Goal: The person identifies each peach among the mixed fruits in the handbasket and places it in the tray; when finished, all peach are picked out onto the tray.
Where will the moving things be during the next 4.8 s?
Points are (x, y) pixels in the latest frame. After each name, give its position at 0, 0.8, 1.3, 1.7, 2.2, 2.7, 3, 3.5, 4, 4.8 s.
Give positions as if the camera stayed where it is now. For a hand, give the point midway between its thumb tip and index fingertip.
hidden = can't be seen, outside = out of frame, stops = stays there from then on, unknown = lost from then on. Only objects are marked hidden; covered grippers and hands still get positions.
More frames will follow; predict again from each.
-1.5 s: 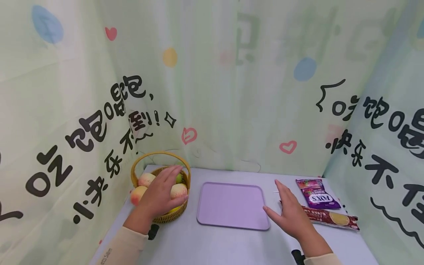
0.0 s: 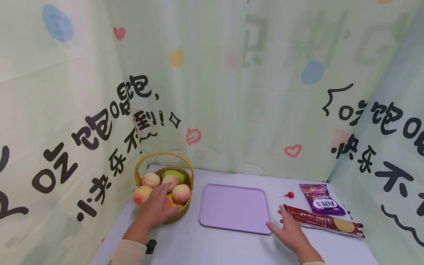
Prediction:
left hand: (183, 193) (180, 197) (181, 197) (179, 197) (179, 197) (178, 196) (178, 198) (178, 196) (178, 197) (178, 200)
right hand: (277, 212) (272, 219) (274, 222) stops

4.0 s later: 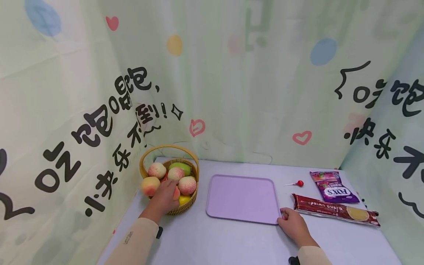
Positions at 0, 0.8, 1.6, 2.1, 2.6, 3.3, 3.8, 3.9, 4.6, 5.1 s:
yellow-orange peach with a red blush: (172, 194) (171, 195) (174, 192) (179, 191) (187, 189) (196, 189) (202, 188) (204, 187) (216, 184) (222, 183)
left hand: (184, 190) (183, 193) (185, 190) (190, 189) (198, 188) (208, 188) (215, 186) (216, 186) (226, 180) (232, 179)

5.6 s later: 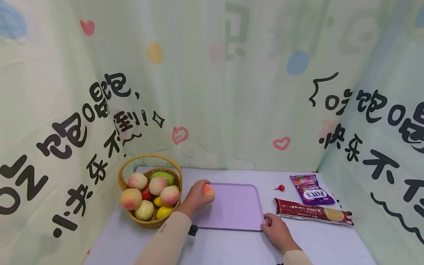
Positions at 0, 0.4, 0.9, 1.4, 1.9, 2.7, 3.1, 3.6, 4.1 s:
left hand: (217, 189) (217, 187) (217, 189) (216, 190) (216, 188) (216, 187) (221, 185) (225, 184) (222, 187)

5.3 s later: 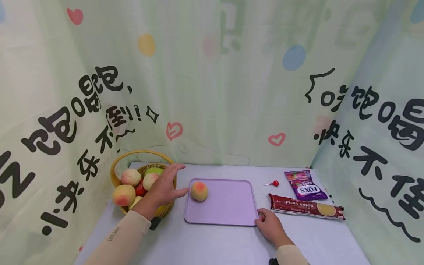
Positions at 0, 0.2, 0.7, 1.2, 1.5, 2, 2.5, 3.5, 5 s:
left hand: (194, 177) (188, 175) (180, 175) (175, 176) (174, 176) (174, 179) (174, 182) stops

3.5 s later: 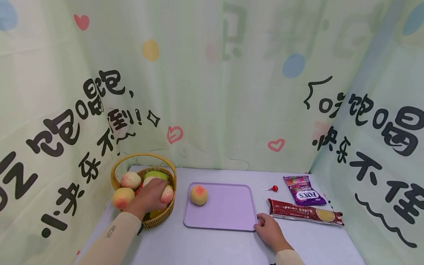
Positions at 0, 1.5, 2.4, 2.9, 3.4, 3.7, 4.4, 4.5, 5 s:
pale peach with pink speckles: (165, 194) (164, 190) (161, 187) (162, 187) (167, 187) (171, 186) (182, 185) (185, 185) (194, 186)
left hand: (174, 192) (173, 188) (171, 185) (173, 184) (178, 185) (184, 184) (195, 183) (197, 183) (205, 183)

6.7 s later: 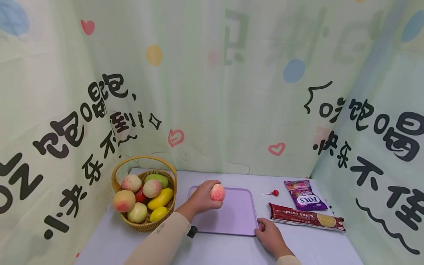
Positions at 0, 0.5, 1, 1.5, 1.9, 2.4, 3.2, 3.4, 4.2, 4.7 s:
pale peach with pink speckles: (217, 193) (220, 194) (222, 194) (223, 196) (223, 197) (223, 199) stops
left hand: (227, 191) (230, 192) (231, 192) (231, 195) (232, 196) (232, 198) stops

